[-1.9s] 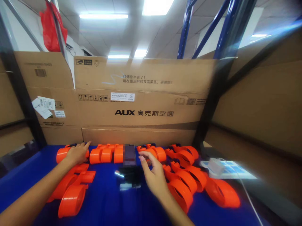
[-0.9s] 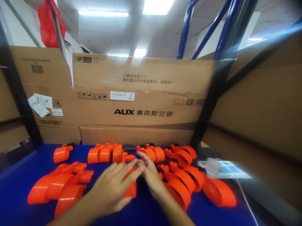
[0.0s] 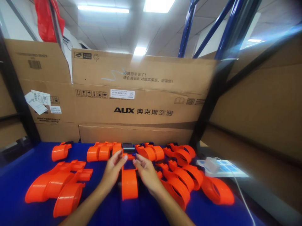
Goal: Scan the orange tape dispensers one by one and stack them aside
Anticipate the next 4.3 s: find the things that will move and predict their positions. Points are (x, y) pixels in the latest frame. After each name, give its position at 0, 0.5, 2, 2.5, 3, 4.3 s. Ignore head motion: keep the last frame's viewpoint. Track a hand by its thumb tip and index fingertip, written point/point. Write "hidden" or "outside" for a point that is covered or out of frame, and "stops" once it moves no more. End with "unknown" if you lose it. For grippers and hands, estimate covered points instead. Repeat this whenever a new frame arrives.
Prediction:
orange tape dispenser: (129, 181) (127, 185) (114, 182) (115, 184) (117, 186) (123, 193)
small black plastic plate: (128, 149) (127, 150) hidden hidden (122, 152) (122, 158)
left hand: (126, 156)/(126, 149) (126, 157)/(124, 151) (113, 152)/(115, 157) unknown
right hand: (132, 158)/(128, 153) (134, 165)/(134, 168) (134, 165)/(133, 164) (131, 182)/(126, 181) (132, 166)/(130, 160) (131, 168)/(127, 154)

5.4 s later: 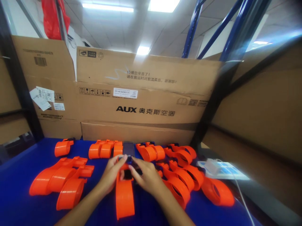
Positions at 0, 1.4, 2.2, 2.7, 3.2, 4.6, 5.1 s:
orange tape dispenser: (125, 193) (122, 195) hidden hidden hidden (114, 184) (116, 181)
small black plastic plate: (127, 159) (129, 158) (135, 155) (123, 168) hidden hidden hidden
right hand: (132, 168)/(129, 157) (137, 161)/(134, 153) (137, 158)/(136, 153) (123, 171)/(120, 167) (131, 160)/(128, 158) (142, 150)/(141, 151) (124, 172)/(122, 175)

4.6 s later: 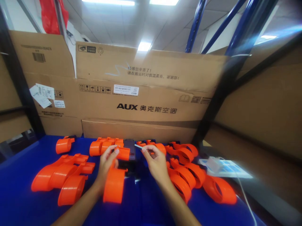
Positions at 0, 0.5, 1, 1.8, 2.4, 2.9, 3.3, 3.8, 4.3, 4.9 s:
orange tape dispenser: (115, 181) (117, 179) (119, 176) (124, 162) (85, 144) stops
orange tape dispenser: (64, 145) (64, 145) (64, 145) (64, 145) (64, 145) (68, 143) (62, 131) (112, 151) (138, 169) (131, 199)
small black plastic plate: (72, 136) (72, 136) (72, 136) (72, 136) hidden hidden hidden (126, 139) (139, 143) hidden
right hand: (143, 148)/(142, 148) (125, 170)/(123, 172) (128, 172)/(129, 147) (134, 161)/(134, 144) (139, 150)/(136, 146) (142, 149)/(138, 148) (141, 150)/(137, 151) (137, 153)/(134, 146) (142, 151)/(143, 146) (132, 153)/(132, 155)

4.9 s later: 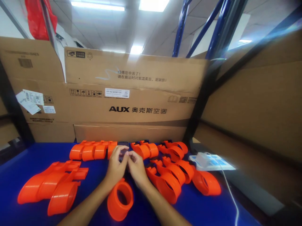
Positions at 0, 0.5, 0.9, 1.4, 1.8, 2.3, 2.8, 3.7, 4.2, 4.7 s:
orange tape dispenser: (120, 198) (118, 194) (132, 162) (136, 157) (136, 160) (125, 174) (123, 180) (118, 179) (115, 175) (112, 172)
small black plastic plate: hidden hidden hidden hidden hidden (126, 145) (124, 147) (122, 146) (119, 144) (115, 143)
left hand: (127, 152)/(128, 148) (121, 148)/(122, 144) (107, 147)/(107, 141) outside/(142, 200) (132, 202)/(135, 187) (124, 150)/(125, 146) (124, 153)/(124, 150) (121, 151)/(121, 151) unknown
right hand: (125, 154)/(125, 157) (126, 170)/(120, 161) (136, 151)/(138, 141) (139, 148)/(141, 139) (139, 149)/(141, 138) (131, 153)/(131, 146) (130, 159)/(132, 164) (129, 158)/(131, 164) (127, 164)/(126, 159) (130, 162)/(130, 166)

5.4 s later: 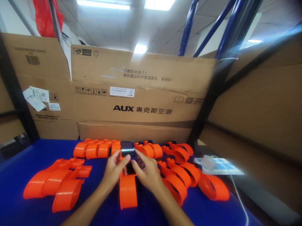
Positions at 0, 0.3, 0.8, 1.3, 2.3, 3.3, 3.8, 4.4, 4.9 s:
orange tape dispenser: (128, 188) (127, 189) (126, 187) (129, 186) (126, 190) (119, 186) (123, 193) (113, 178) (114, 180)
small black plastic plate: (127, 150) (127, 151) (126, 152) (125, 153) (127, 155) (122, 152) (129, 156) hidden hidden
left hand: (129, 155)/(129, 153) (129, 155)/(129, 155) (127, 154)/(127, 155) (128, 154)/(127, 150) (124, 151)/(125, 153) (120, 149)/(121, 152) (126, 154)/(128, 156) (111, 143)/(114, 145) (113, 143)/(118, 150)
right hand: (133, 160)/(132, 149) (134, 161)/(131, 151) (133, 161)/(131, 149) (137, 163)/(131, 149) (133, 163)/(131, 153) (138, 165)/(134, 162) (133, 161)/(128, 154) (138, 162)/(133, 158) (134, 165)/(130, 163)

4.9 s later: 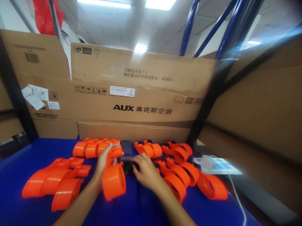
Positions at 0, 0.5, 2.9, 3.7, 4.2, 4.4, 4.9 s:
orange tape dispenser: (114, 179) (121, 193) (117, 170) (80, 131) (66, 147) (69, 148) (70, 149)
left hand: (113, 143)/(117, 149) (128, 154)/(129, 153) (113, 145)/(113, 141) (79, 139)/(81, 123) (66, 149)/(72, 140) (65, 151)/(75, 140) (123, 147)/(127, 134)
right hand: (134, 165)/(129, 162) (132, 156)/(129, 151) (124, 181)/(123, 153) (137, 153)/(134, 145) (149, 146)/(145, 145) (149, 146)/(145, 145) (159, 145)/(154, 143)

